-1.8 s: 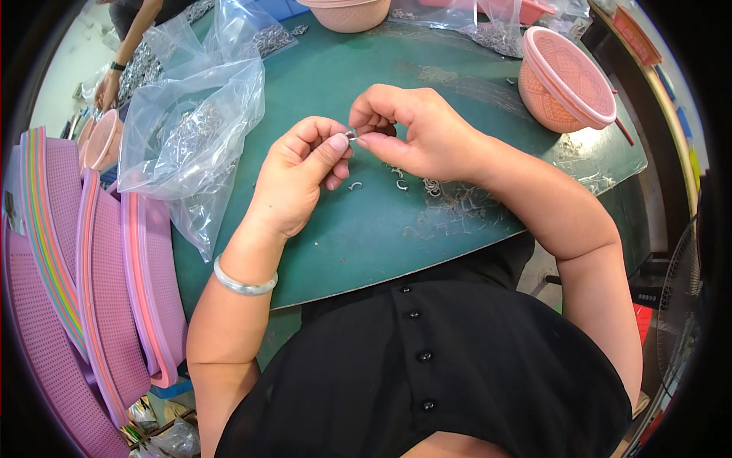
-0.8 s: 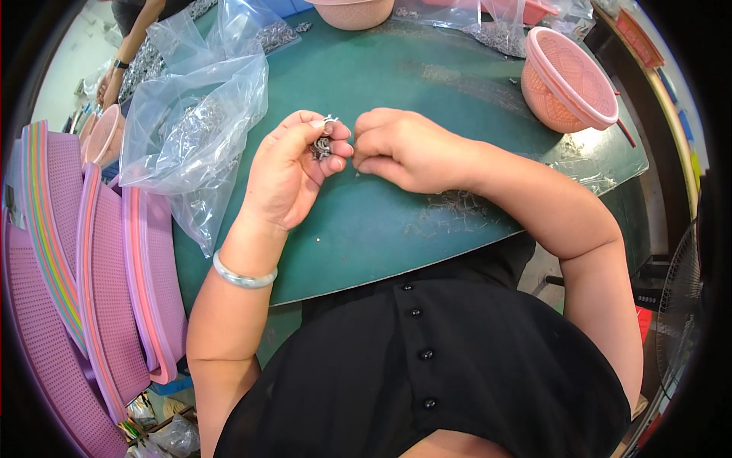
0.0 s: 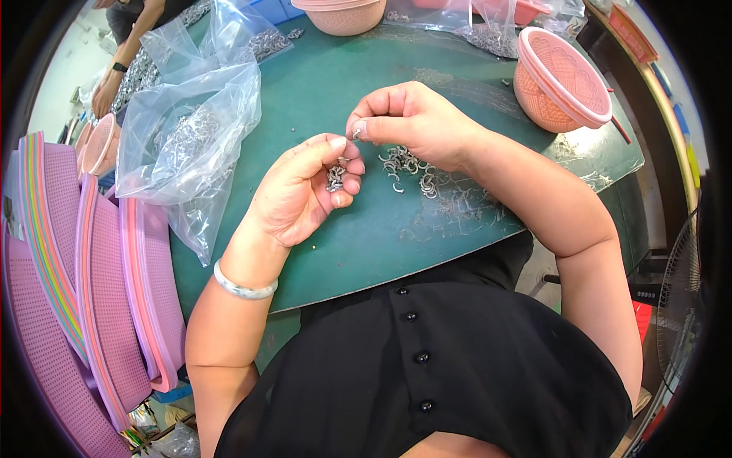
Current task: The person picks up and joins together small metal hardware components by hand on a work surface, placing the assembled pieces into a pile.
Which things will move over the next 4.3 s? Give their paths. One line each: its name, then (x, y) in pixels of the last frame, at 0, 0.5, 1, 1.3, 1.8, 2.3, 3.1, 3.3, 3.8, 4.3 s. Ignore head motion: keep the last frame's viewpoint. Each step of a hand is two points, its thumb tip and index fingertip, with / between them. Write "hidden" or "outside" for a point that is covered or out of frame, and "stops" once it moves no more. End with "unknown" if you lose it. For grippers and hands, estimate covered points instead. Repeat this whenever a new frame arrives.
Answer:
small curved metal clasp: hidden hidden hidden hidden hidden (360, 151) (351, 140) (347, 133) (353, 138) hidden
left hand: (337, 139)/(347, 152) (328, 128)/(346, 147) (348, 147)/(354, 152) (355, 155)/(357, 159) (365, 167)/(365, 164) (356, 154)/(360, 154) (345, 143)/(350, 143) (347, 141)/(346, 136) (350, 145)/(347, 138) (336, 144)/(343, 133)
right hand: (354, 127)/(350, 134) (397, 160)/(385, 149) (389, 157)/(388, 153) (395, 162)/(386, 153) (389, 161)/(389, 157) (370, 146)/(358, 131) (374, 138)/(361, 128) (373, 144)/(364, 134) (371, 145)/(361, 138) (370, 132)/(354, 118)

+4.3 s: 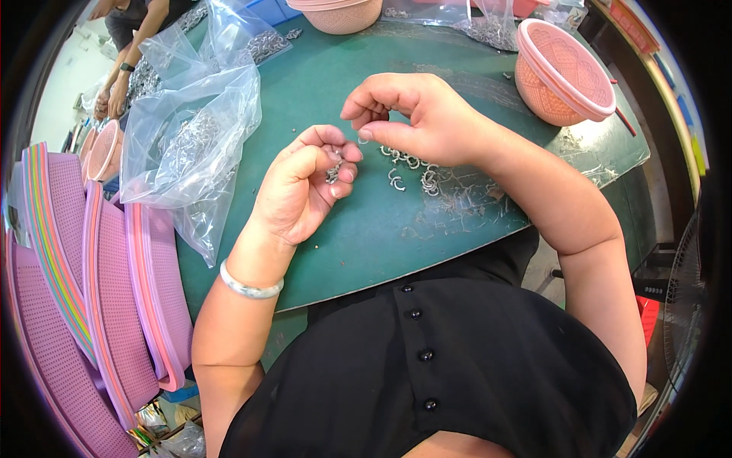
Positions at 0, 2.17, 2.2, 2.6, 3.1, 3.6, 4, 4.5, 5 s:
bunch of small metal clasps: (333, 171) (334, 176) (334, 178) (331, 181) (331, 174) (331, 176) (321, 164) (230, 106) hidden
left hand: (335, 144)/(342, 132) (344, 141)/(352, 148) (343, 142)/(350, 149) (342, 145)/(348, 151) (334, 137)/(349, 147) (341, 142)/(345, 154) (322, 139)/(322, 150) (213, 92)/(232, 79) (164, 96)/(166, 88)
right hand: (369, 131)/(353, 117) (370, 143)/(369, 139) (369, 144)/(368, 139) (370, 148)/(369, 138) (365, 131)/(362, 128) (368, 133)/(360, 128) (416, 151)/(412, 143) (408, 145)/(395, 144) (407, 148)/(389, 145)

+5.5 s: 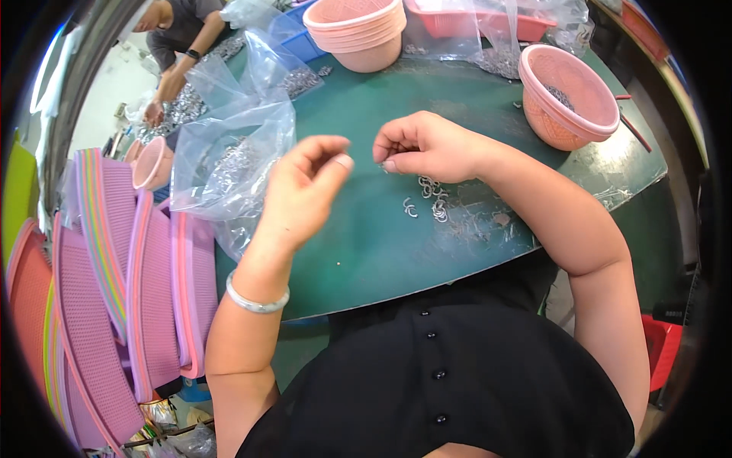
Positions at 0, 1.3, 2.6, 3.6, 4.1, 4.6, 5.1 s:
small curved metal clasp: hidden (377, 173) (376, 170) (371, 181) (368, 182) (359, 173) (355, 170)
small curved metal clasp: hidden hidden hidden (410, 199) (388, 185) (385, 191) (386, 192)
left hand: (345, 160)/(348, 146) (371, 179)/(369, 178) (366, 171)/(375, 175) (361, 171)/(372, 172) (363, 174)/(371, 168) (352, 169)/(361, 163) (349, 165)/(359, 161)
right hand: (389, 168)/(384, 164) (388, 181)/(385, 176) (388, 170)/(370, 150) (416, 191)/(412, 187) (398, 180)/(395, 176) (397, 186)/(392, 183) (398, 184)/(395, 182)

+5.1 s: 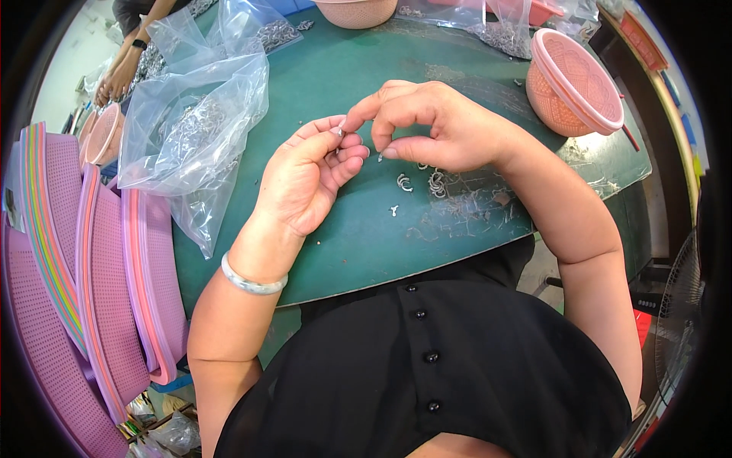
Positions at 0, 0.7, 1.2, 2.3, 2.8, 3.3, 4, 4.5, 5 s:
small curved metal clasp: (340, 132) (345, 120) (346, 118) (343, 132) (343, 135) (350, 135) hidden hidden hidden
small curved metal clasp: (380, 158) (382, 142) (379, 117) (386, 132) (384, 132) (379, 117) (367, 130) (362, 125) (364, 133)
left hand: (334, 126)/(345, 121) (339, 124)/(347, 117) (338, 123)/(345, 118) (333, 126)/(351, 124) (334, 127)/(349, 130) (346, 128)/(359, 134) (358, 131)/(367, 144) (354, 127)/(360, 138) (358, 131)/(361, 144)
right hand: (395, 150)/(392, 147) (398, 146)/(400, 136) (388, 114)/(383, 116) (393, 130)/(376, 133) (390, 129)/(372, 131) (387, 108)/(372, 108) (381, 133)/(376, 130) (375, 122)/(372, 128) (375, 128)/(372, 134)

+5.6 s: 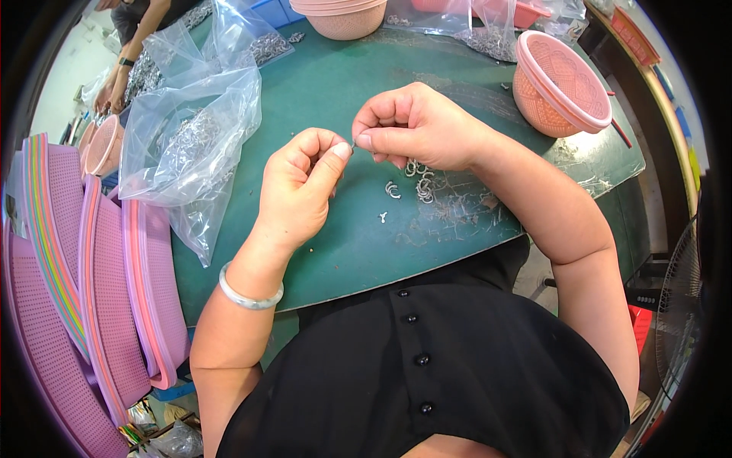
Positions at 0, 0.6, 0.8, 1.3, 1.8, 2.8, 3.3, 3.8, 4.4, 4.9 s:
left hand: (346, 146)/(348, 157) (344, 150)/(344, 156) (345, 150)/(343, 157) (345, 150)/(340, 152) (343, 150)/(341, 153) (347, 149)/(352, 159) (341, 141)/(344, 153) (341, 148)/(350, 148) (348, 141)/(367, 143) (344, 139)/(361, 142)
right hand: (362, 141)/(362, 147) (364, 142)/(363, 149) (365, 143)/(365, 148) (368, 147)/(369, 151) (369, 144)/(370, 151) (368, 147)/(369, 153) (364, 144)/(365, 150) (361, 120)/(351, 120) (353, 120)/(333, 105) (353, 122)/(329, 102)

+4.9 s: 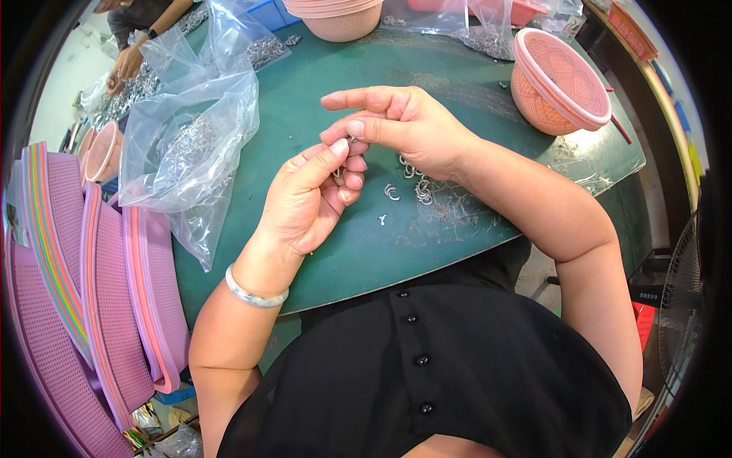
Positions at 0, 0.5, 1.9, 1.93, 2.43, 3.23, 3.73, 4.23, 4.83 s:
small curved metal clasp: (388, 189) (388, 189) (357, 152) (357, 152) (356, 152) (352, 144) (354, 145) (355, 144) (346, 142)
left hand: (342, 142)/(359, 145) (326, 141)/(334, 147) (360, 160)/(360, 158) (360, 160)/(360, 158) (359, 159)/(357, 155) (351, 154)/(347, 146) (361, 158)/(353, 150) (360, 154)/(357, 148) (335, 140)/(347, 140)
right hand: (350, 125)/(326, 105) (372, 148)/(357, 138) (372, 155)/(367, 149) (372, 155)/(367, 149) (372, 151)/(367, 145) (367, 145)/(362, 140) stops

